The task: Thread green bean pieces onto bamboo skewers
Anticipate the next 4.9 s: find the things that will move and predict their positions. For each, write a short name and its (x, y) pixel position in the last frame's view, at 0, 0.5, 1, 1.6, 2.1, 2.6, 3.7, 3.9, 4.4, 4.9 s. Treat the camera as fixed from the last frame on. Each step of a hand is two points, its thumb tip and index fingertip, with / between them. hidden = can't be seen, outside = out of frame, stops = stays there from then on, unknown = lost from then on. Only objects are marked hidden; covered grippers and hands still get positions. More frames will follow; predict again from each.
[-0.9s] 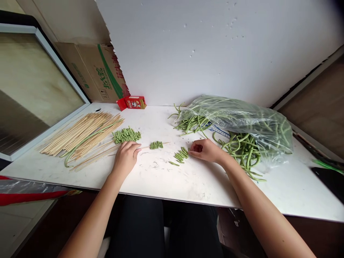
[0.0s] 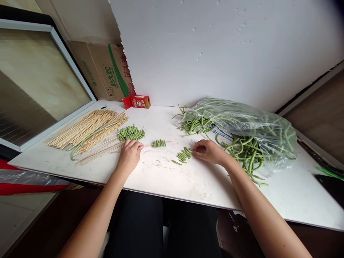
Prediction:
bamboo skewer threaded with green bean pieces: (146, 146) (150, 146) (156, 147) (158, 148) (158, 148) (157, 148) (171, 138) stops
short green bean piece: hidden (192, 149) (190, 140) (190, 140) (188, 142) (187, 143) (205, 131) stops
left hand: (142, 146)/(143, 149) (143, 146)/(145, 148) (148, 150)/(150, 150) (150, 151)/(152, 151) (151, 152)/(152, 151) (151, 151)/(152, 151) (166, 137)/(167, 138) stops
right hand: (195, 153)/(194, 152) (196, 155)/(194, 149) (191, 141)/(191, 142) (191, 141)/(189, 140) (189, 143)/(188, 144) (189, 144)/(188, 143) (206, 130)/(202, 131) stops

